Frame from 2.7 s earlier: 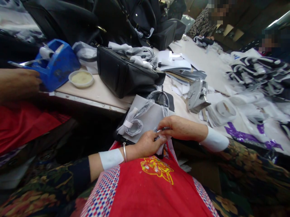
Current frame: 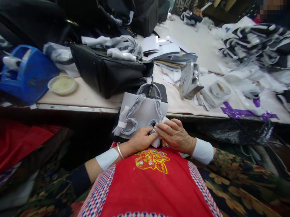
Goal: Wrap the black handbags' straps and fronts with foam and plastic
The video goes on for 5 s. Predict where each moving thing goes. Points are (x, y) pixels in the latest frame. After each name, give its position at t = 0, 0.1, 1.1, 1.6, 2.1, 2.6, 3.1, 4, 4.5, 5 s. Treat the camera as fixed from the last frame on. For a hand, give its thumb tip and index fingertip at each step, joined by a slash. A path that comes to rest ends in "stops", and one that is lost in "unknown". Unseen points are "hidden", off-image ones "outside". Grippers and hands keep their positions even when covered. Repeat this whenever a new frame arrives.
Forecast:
left hand: (159, 134)/(160, 136) (160, 133)/(160, 136) (165, 132)/(161, 135) (161, 132)/(160, 135) (160, 132)/(159, 137) (158, 133)/(157, 137) (161, 133)/(159, 137) (165, 132)/(161, 136) (163, 137)/(161, 136) (157, 124)/(157, 133)
right hand: (162, 136)/(154, 130) (163, 137)/(155, 130) (202, 78)/(201, 79) (193, 95)/(193, 98) (164, 133)/(163, 138) (160, 130)/(164, 138) (164, 135)/(160, 134) (164, 130)/(161, 128) (166, 133)/(162, 129) (166, 133)/(161, 131)

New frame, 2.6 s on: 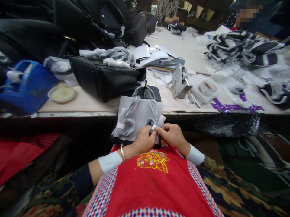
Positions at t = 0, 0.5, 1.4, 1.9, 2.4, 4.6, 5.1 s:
black flap handbag with wrapped straps: (140, 116) (140, 114) (143, 114) (142, 114) (142, 114) (168, 137) (158, 125)
left hand: (155, 131)/(154, 135) (157, 130)/(157, 134) (161, 129)/(158, 133) (160, 134)/(158, 133) (153, 122)/(154, 130) unknown
right hand: (156, 128)/(161, 135) (160, 131)/(157, 131) (160, 127)/(157, 125) (161, 129)/(158, 126) (162, 129)/(158, 129) (141, 118)/(144, 115) (173, 112)/(172, 111)

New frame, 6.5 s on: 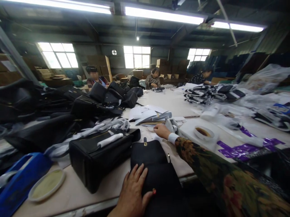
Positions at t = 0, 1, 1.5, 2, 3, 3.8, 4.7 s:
black flap handbag with wrapped straps: (155, 180) (151, 168) (151, 168) (151, 168) (151, 170) outside outside
thin white foam sheet: (144, 113) (138, 113) (138, 113) (139, 113) (144, 125) (149, 180) (157, 186)
left hand: (147, 191)/(147, 170) (150, 195)/(146, 169) (143, 184)/(147, 171) (147, 188)/(147, 171) (143, 187)/(139, 165) (144, 203)/(143, 209) outside/(158, 213)
right hand: (154, 130)/(153, 131) (139, 123)/(140, 121) (138, 122)/(141, 121) (139, 121)/(141, 120) (146, 134)/(145, 135) (185, 190)/(180, 196) (154, 187)/(148, 170)

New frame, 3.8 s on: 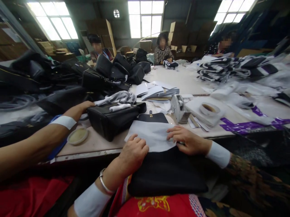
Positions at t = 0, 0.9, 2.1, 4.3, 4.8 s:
black flap handbag with wrapped straps: (162, 162) (162, 164) (159, 145) (160, 146) (161, 152)
thin white foam sheet: (151, 136) (157, 142) (158, 140) (164, 141) (163, 140)
left hand: (146, 148)/(145, 152) (156, 160)/(156, 155) (155, 145)/(154, 131) (157, 149)/(156, 131) (159, 148)/(156, 131)
right hand: (179, 144)/(174, 147) (155, 143)/(151, 132) (227, 116)/(224, 113) unknown

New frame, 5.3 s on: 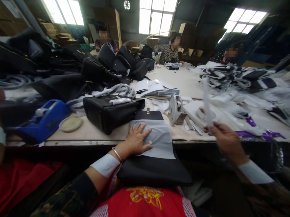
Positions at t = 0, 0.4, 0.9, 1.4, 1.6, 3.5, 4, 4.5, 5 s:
black flap handbag with wrapped straps: (152, 154) (151, 156) (151, 154) (152, 156) (152, 157) (152, 160) (151, 159) stops
thin white foam sheet: (153, 139) (152, 141) (152, 140) (151, 143) (151, 144) (155, 146) (143, 154) (133, 147) (134, 147)
white foam tube: (207, 107) (145, 123) (149, 126) (147, 126) (150, 125) hidden hidden hidden hidden
left hand: (151, 147)/(151, 129) (150, 147)/(149, 130) (151, 148)/(150, 130) (147, 141)/(147, 129) (152, 143)/(152, 128) (151, 145)/(152, 130) (135, 144)/(140, 140) (133, 154)/(137, 152) (135, 155)/(141, 149)
right hand: (211, 127)/(208, 123) (161, 126)/(156, 125) (165, 126)/(161, 125) (151, 131)/(148, 128) (152, 131)/(149, 128) (150, 127)/(150, 129) (153, 146)/(145, 141) (151, 148)/(146, 145) (151, 148)/(148, 147)

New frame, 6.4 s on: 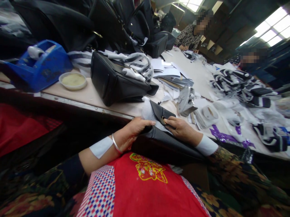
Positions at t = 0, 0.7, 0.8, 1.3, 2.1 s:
black flap handbag with wrapped straps: (162, 134) (166, 134) (165, 135) (167, 136) (168, 135)
left hand: (159, 124)/(159, 123) (160, 125)/(159, 125) (159, 126)/(158, 126) (161, 126)/(164, 123) (163, 126)/(166, 122)
right hand: (165, 126)/(162, 125) (171, 122)/(170, 125) (171, 122)/(170, 126) (171, 123)/(170, 126) (172, 124)/(168, 124)

